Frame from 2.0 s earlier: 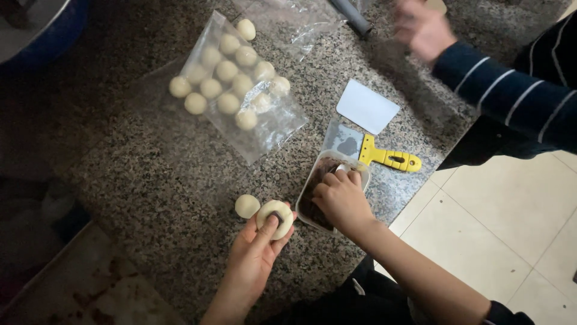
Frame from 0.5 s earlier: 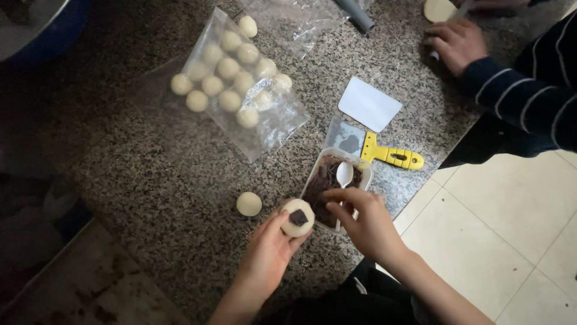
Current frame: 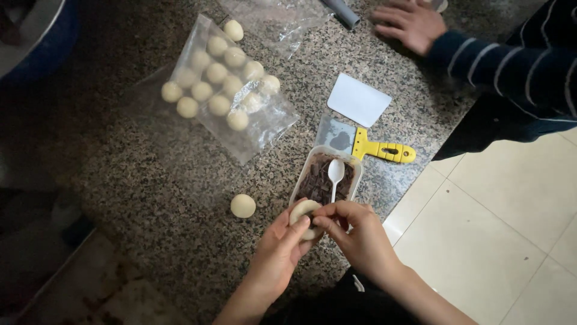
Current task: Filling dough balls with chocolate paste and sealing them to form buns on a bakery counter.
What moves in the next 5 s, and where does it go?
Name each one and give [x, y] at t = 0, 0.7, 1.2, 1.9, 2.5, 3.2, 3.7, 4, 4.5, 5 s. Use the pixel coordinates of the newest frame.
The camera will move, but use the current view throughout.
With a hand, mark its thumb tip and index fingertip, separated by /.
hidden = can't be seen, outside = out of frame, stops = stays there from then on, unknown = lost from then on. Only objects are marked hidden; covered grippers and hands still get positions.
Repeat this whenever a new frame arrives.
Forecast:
pale dough ball: [306, 218] [347, 231] [397, 242] [427, 263] [409, 259] [377, 258] [364, 256] [367, 252] [362, 263] [346, 262]
left hand: [305, 221]/[308, 201] [339, 226]/[347, 211] [401, 242]/[402, 225] [433, 262]/[429, 218] [403, 251]/[388, 215] [371, 233]/[386, 233] [350, 217]/[372, 218] [358, 228]/[366, 264] [364, 230]/[362, 280] [343, 217]/[346, 269]
right hand: [315, 220]/[316, 220] [360, 256]/[360, 219] [412, 267]/[417, 261] [429, 275]/[434, 259] [416, 265]/[428, 271] [386, 264]/[387, 262] [377, 261]/[375, 257] [373, 265]/[386, 261] [363, 274]/[380, 275] [353, 271]/[369, 267]

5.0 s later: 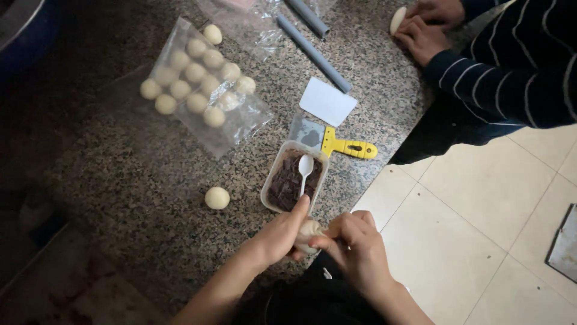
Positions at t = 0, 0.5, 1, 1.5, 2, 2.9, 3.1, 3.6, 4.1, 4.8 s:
pale dough ball: [309, 236] [303, 244] [299, 237] hidden hidden [195, 225] stops
pale dough ball: [165, 104] [165, 104] [165, 104] [165, 104] [165, 104] [165, 104] [165, 104] [166, 100] [159, 199] hidden
clear plastic sheet: [205, 94] [205, 94] [205, 94] [205, 94] [205, 94] [198, 105] [192, 101] [199, 105] [198, 95] [198, 95]
left hand: [307, 196]/[310, 243] [305, 193]/[311, 263] [292, 184]/[326, 229] [290, 213]/[297, 251] [207, 215]/[200, 201] [166, 144]/[167, 157] [131, 119]/[143, 110] [184, 95]/[162, 89] [171, 201]/[159, 194] [283, 206]/[260, 172]
right hand: [315, 243]/[330, 241] [310, 239]/[321, 242] [303, 246]/[315, 238] [278, 272]/[294, 235] [323, 213]/[326, 209] [329, 184]/[332, 176] [329, 188]/[331, 180] [327, 182]/[328, 178] [328, 184]/[328, 179] [331, 181]/[331, 175]

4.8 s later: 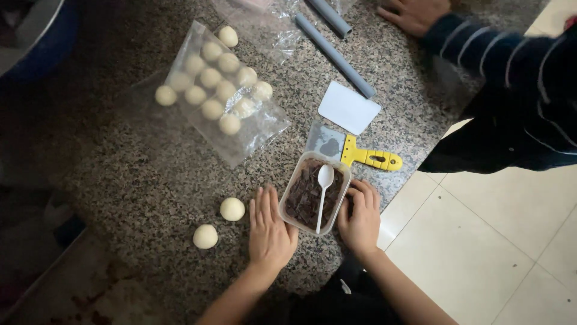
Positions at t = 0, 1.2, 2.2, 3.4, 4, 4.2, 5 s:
pale dough ball: hidden [275, 243] [291, 259] [287, 247] [283, 247] [284, 244] [292, 225]
white plastic spoon: [324, 190] [324, 190] [357, 207] [324, 229] [329, 219] [327, 219] [323, 224]
left hand: [294, 222]/[272, 187] [273, 243]/[274, 228] [297, 265]/[288, 262] [283, 246]/[293, 233] [279, 247]/[293, 237] [280, 242]/[293, 231] [296, 224]/[302, 213]
right hand: [346, 198]/[346, 192] [326, 245]/[319, 236] [371, 204]/[377, 191] [349, 221]/[342, 219] [366, 209]/[358, 211] [371, 210]/[361, 210] [381, 243]/[371, 241]

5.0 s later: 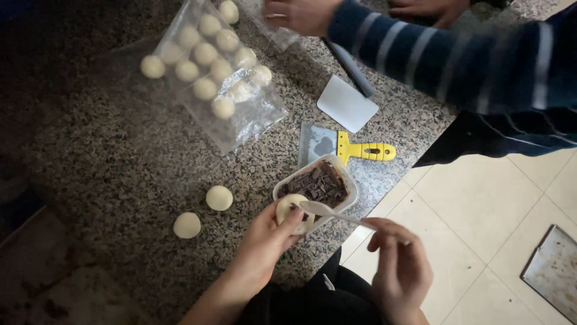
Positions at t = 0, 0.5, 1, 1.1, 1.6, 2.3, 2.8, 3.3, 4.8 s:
pale dough ball: [295, 213] [278, 216] [275, 217] [277, 217] [277, 221] [277, 226] [281, 223] [293, 218] [293, 230]
white plastic spoon: [334, 214] [335, 200] [317, 207] [317, 207] [312, 192] [308, 183] stops
left hand: [298, 213]/[302, 202] [278, 213]/[282, 205] [275, 212]/[282, 206] [275, 213]/[282, 207] [278, 217]/[282, 210] [278, 224]/[281, 215] [267, 210]/[281, 209] [291, 217]/[301, 212] [294, 237]/[300, 214]
right hand: [390, 236]/[379, 234] [371, 194]/[367, 186] [349, 184]/[350, 178] [347, 182]/[346, 174] [331, 189]/[335, 182] [313, 208]/[309, 202] [313, 209]/[312, 202] [304, 232]/[302, 224] [310, 247]/[308, 216]

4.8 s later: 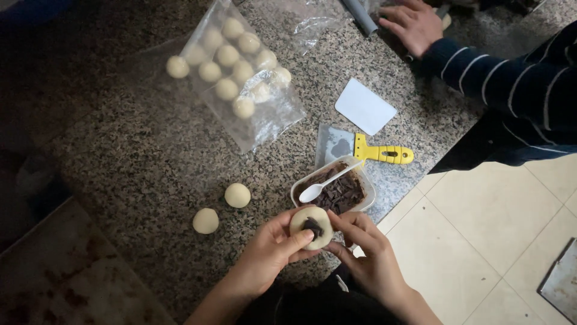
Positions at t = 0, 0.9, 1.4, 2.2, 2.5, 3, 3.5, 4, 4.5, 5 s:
pale dough ball: [311, 227] [402, 267] [518, 320] outside outside outside outside outside outside outside
left hand: [312, 234]/[317, 212] [395, 270]/[393, 241] [506, 314]/[517, 276] outside outside outside outside outside outside outside
right hand: [327, 245]/[327, 214] [426, 292]/[421, 286] outside outside outside outside outside outside outside outside

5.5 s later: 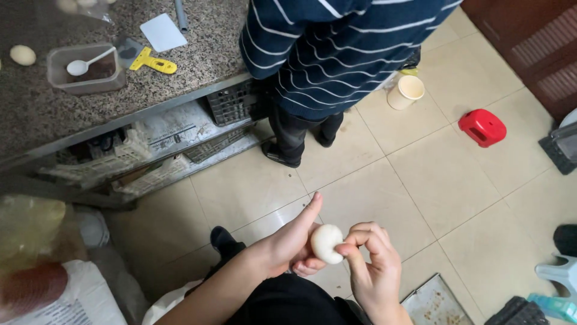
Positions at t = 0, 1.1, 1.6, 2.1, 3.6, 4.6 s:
pale dough ball: [327, 244] [305, 220] [290, 225] [294, 213] [180, 200] [18, 167]
left hand: [323, 192]/[323, 254] [293, 179]/[312, 227] [288, 181]/[291, 234] [283, 182]/[308, 209] [163, 161]/[204, 171] [34, 162]/[14, 161]
right hand: [341, 243]/[344, 251] [313, 220]/[322, 226] [293, 222]/[301, 228] [289, 225]/[295, 227] [166, 223]/[166, 177] [90, 150]/[71, 117]

